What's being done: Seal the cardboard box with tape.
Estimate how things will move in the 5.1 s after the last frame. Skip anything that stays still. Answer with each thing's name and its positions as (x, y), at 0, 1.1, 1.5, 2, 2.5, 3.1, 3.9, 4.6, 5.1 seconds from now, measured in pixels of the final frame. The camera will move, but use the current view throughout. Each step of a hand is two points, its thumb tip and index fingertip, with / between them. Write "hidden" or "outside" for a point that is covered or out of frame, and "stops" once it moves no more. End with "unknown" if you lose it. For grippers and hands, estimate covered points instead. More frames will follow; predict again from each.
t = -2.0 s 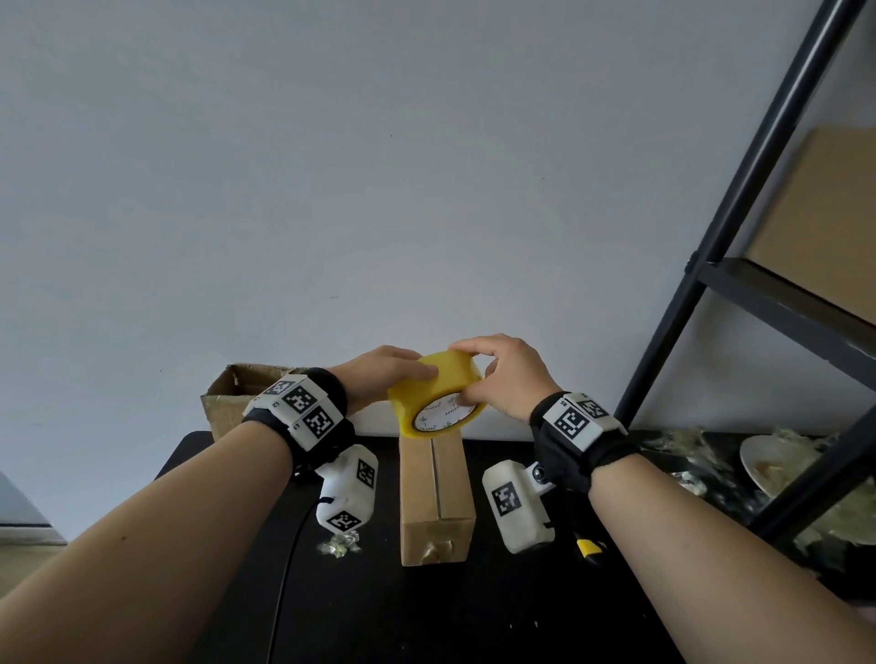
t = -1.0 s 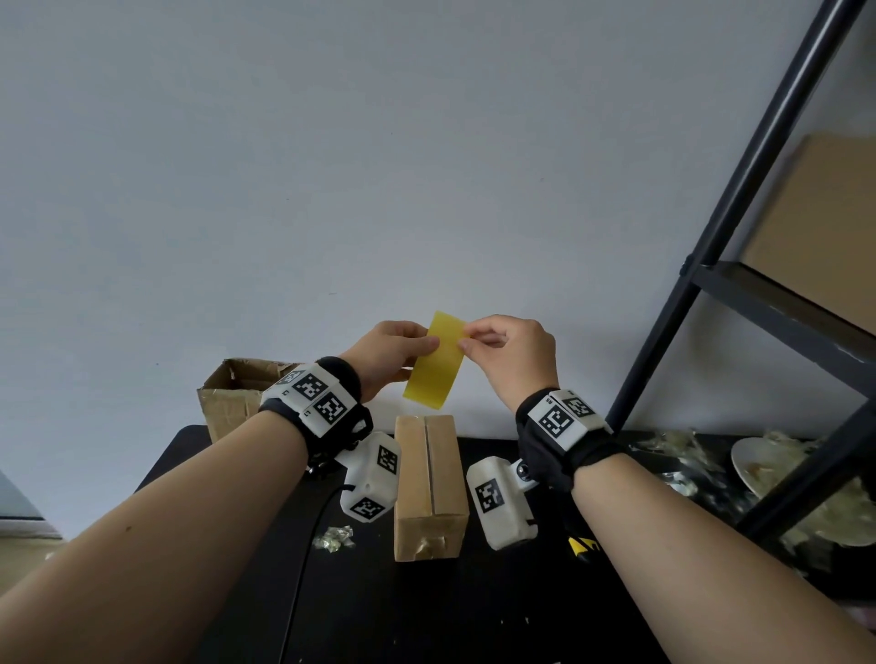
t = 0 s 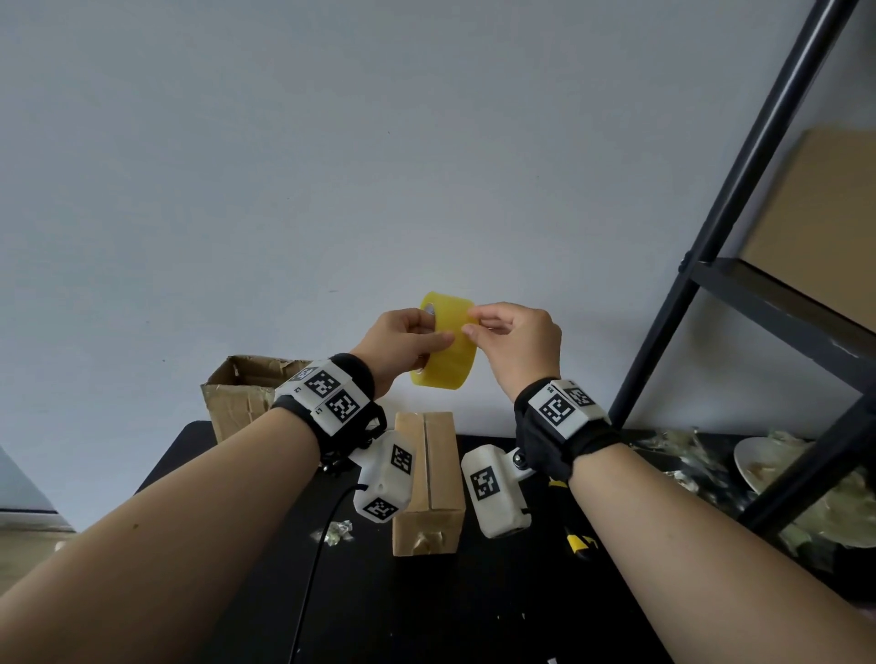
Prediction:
yellow tape roll: (445, 341) (439, 345) (439, 344) (431, 345) (424, 343) (404, 363) (423, 347) (420, 366) (431, 359)
left hand: (451, 340)/(442, 336) (446, 339)/(439, 339) (450, 335)/(441, 335) (442, 337)/(420, 341) (440, 348)/(420, 344) (415, 353)/(400, 355) (432, 352)/(415, 347) (434, 352)/(419, 356) (442, 367)/(422, 337)
right hand: (465, 323)/(468, 310) (461, 322)/(466, 323) (461, 321)/(465, 323) (470, 325)/(462, 320) (472, 332)/(465, 333) (462, 326)/(460, 329) (454, 344)/(462, 360) (445, 340)/(445, 338) (458, 320)/(457, 332)

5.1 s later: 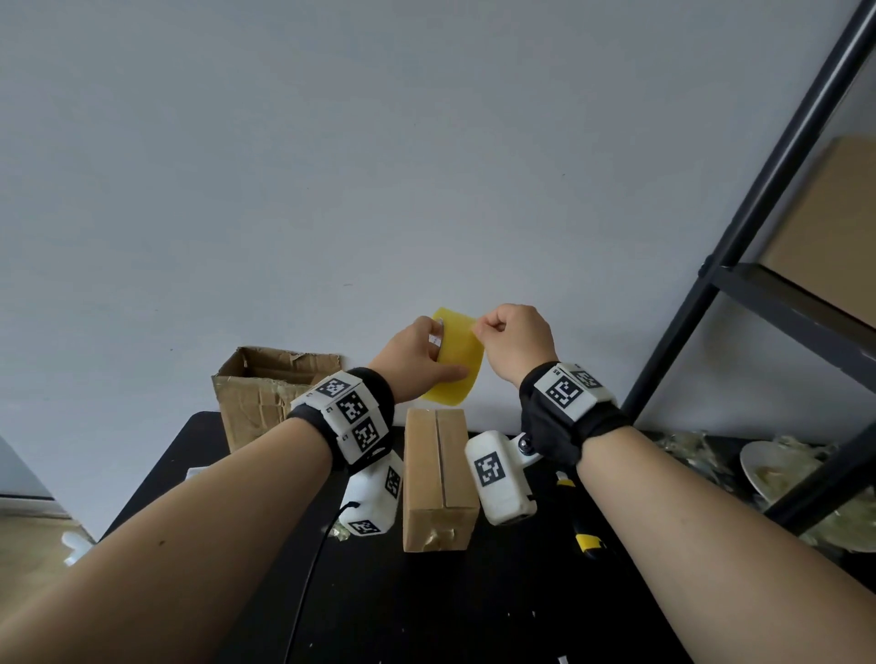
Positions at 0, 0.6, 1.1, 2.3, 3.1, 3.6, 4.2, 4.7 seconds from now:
yellow tape roll: (453, 357) (430, 392) (414, 448) (350, 505) (372, 510) (369, 511) (374, 517) (372, 518)
left hand: (465, 366)/(444, 334) (452, 359)/(439, 363) (446, 408)/(429, 414) (388, 475)/(352, 487) (414, 480)/(371, 488) (410, 485)/(369, 488) (428, 492)/(368, 500) (426, 495)/(368, 499)
right hand: (483, 319)/(480, 330) (456, 349)/(475, 344) (456, 408)/(470, 408) (492, 482)/(501, 486) (496, 487)/(514, 495) (489, 486)/(508, 495) (489, 499)/(504, 507) (495, 514)/(498, 505)

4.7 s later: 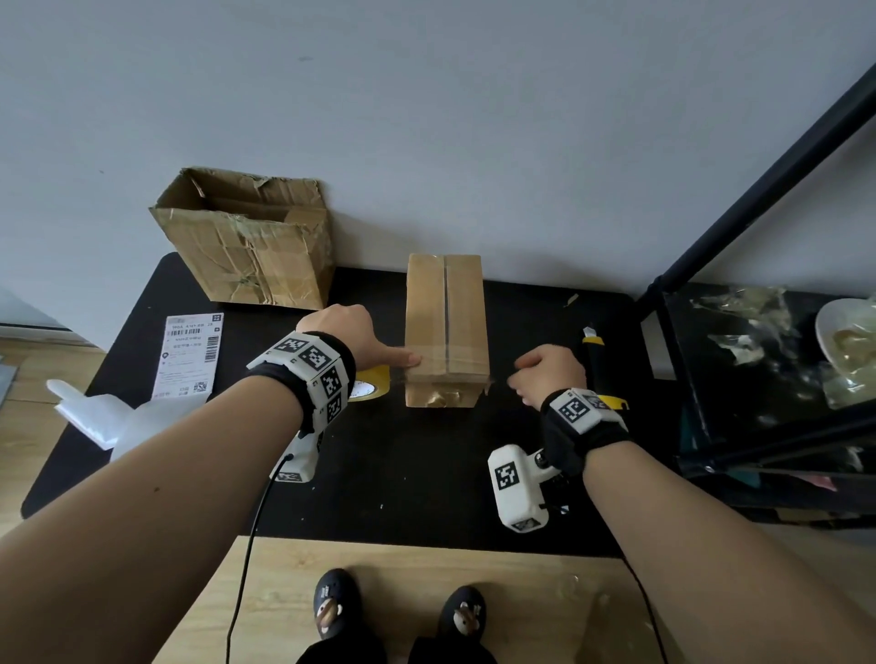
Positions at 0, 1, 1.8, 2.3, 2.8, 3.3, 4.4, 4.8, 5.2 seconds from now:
yellow tape roll: (364, 382) (367, 382) (348, 399) (372, 396) (396, 402) stops
small closed cardboard box: (446, 330) (437, 327) (434, 319) (446, 317) (470, 324) stops
black and yellow utility knife: (601, 371) (601, 371) (601, 371) (601, 371) (598, 364) (595, 357) (525, 343) (424, 394) (406, 433)
left hand: (427, 359)/(358, 361) (408, 352)/(369, 364) (392, 363)/(360, 365) (405, 360)/(390, 368) (433, 366)/(441, 352) (433, 370)/(439, 351) (428, 368)/(435, 341) (427, 368)/(435, 340) (425, 369)/(438, 334)
right hand: (508, 377)/(512, 366) (446, 345)/(454, 309) (391, 355)/(446, 324) (416, 353)/(460, 312) (526, 320)/(522, 320) (584, 390)/(608, 362) (543, 347)/(539, 301) (482, 382)/(457, 349) (466, 407)/(452, 388)

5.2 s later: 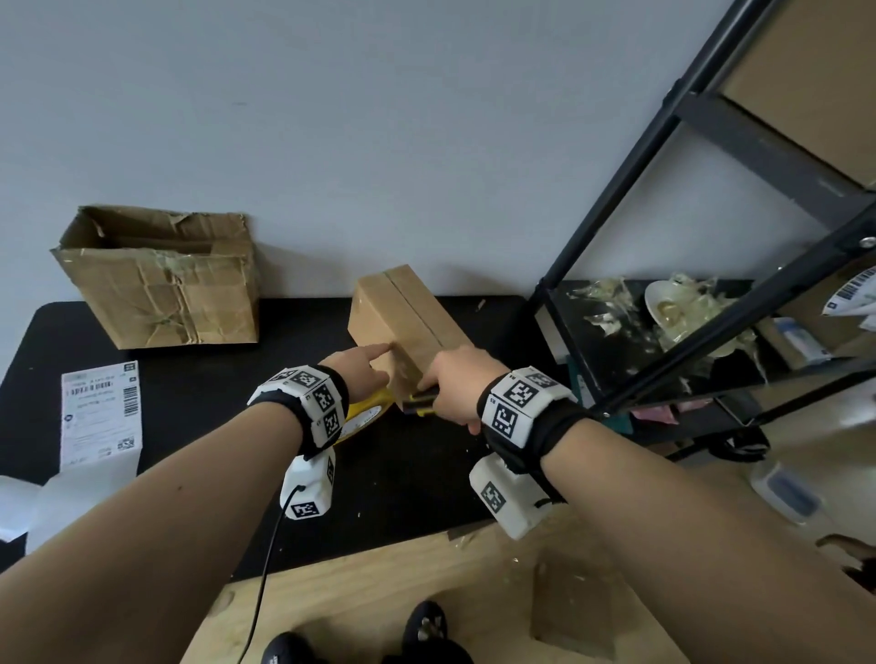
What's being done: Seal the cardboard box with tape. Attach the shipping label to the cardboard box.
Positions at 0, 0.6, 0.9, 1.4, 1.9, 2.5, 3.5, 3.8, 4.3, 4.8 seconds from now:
yellow tape roll: (360, 415) (349, 395) (356, 428) (381, 442) stops
small closed cardboard box: (405, 331) (405, 331) (405, 331) (405, 331) (421, 329) (419, 330) (417, 326) (415, 323) (401, 312) (409, 330)
black and yellow utility knife: (423, 401) (514, 321) (528, 328) (576, 341) stops
left hand: (382, 375)/(385, 343) (365, 373)/(373, 374) (389, 403)/(387, 389) (414, 315)/(398, 302) (451, 358)/(423, 308) (415, 383)/(416, 308) (378, 353)/(370, 292) (412, 374)/(373, 338) (385, 333)/(315, 292) (362, 317)/(345, 334)
right hand: (436, 393)/(416, 382) (514, 332)/(492, 300) (524, 353)/(504, 340) (472, 320)/(451, 309) (449, 356)/(448, 322) (473, 366)/(447, 326) (455, 354)/(433, 334) (487, 294)/(477, 259) (439, 299)/(443, 286) (451, 296)/(467, 308)

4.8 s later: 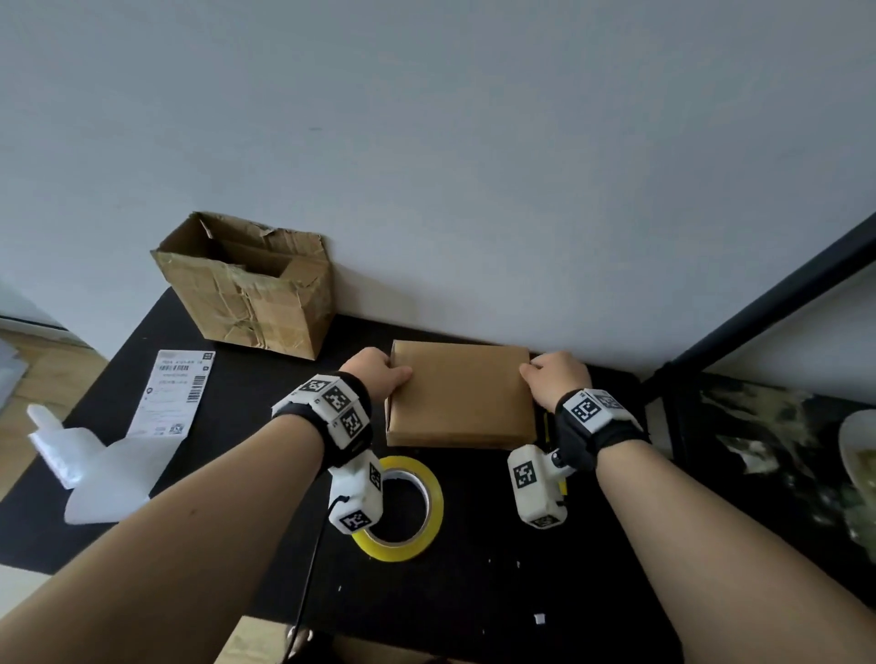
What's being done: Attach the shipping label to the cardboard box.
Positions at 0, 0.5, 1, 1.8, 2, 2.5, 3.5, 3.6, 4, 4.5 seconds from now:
white printed shipping label: (172, 393) (172, 393) (172, 393) (172, 361) (168, 355) (172, 336) (222, 354) (226, 349) (239, 337) (319, 339)
white backing paper strip: (104, 470) (104, 470) (104, 470) (191, 442) (198, 430) (189, 420) (211, 424) (210, 422) (201, 405) (204, 400)
left hand: (409, 367)/(390, 378) (264, 327)/(272, 327) (126, 403)/(117, 402) (151, 365)/(141, 377) (135, 372)/(149, 366) (138, 384)/(161, 346) (189, 380)/(191, 344) (182, 383)/(182, 356) (177, 364)/(178, 374) (171, 376)/(175, 386)
right hand: (524, 365)/(536, 388) (341, 316)/(329, 328) (200, 391)/(206, 382) (134, 410)/(146, 381) (146, 386)/(154, 372) (148, 379)/(156, 352) (209, 343)/(217, 368) (225, 334)/(231, 360) (249, 324)/(235, 351) (362, 313)/(341, 332)

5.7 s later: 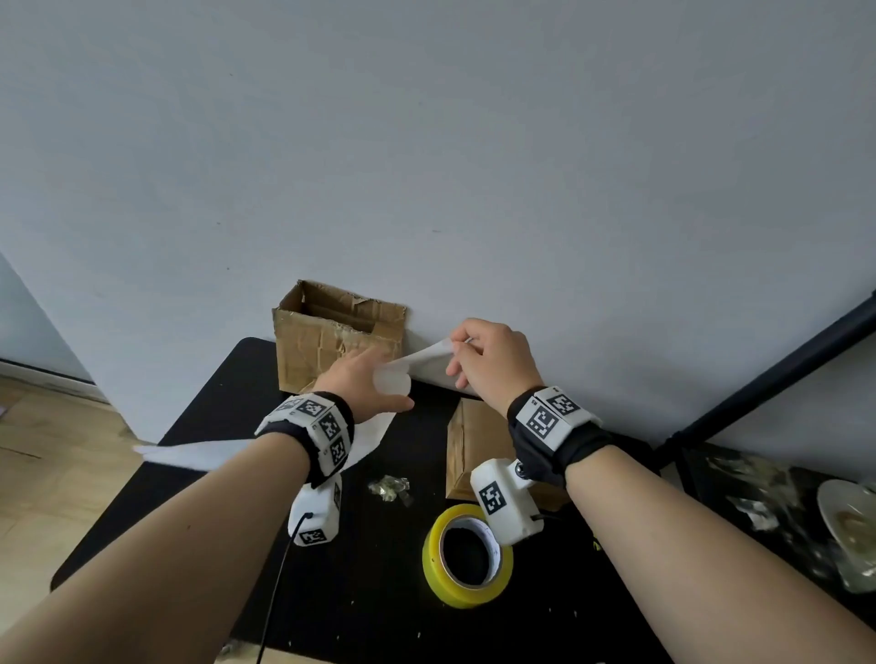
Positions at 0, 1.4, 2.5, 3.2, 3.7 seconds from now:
small closed cardboard box: (495, 449) (495, 449) (495, 449) (515, 455) (511, 449)
white printed shipping label: (430, 361) (540, 387) (521, 441) (514, 429) (520, 419)
white backing paper strip: (359, 435) (315, 475) stops
left hand: (409, 396)/(388, 350) (491, 384)/(485, 394) (485, 427)/(474, 428) (484, 407)/(480, 410) (501, 395)/(500, 403)
right hand: (464, 345)/(450, 353) (577, 397)/(583, 392) (547, 450)/(563, 436) (539, 435)/(559, 399) (538, 447)/(562, 403)

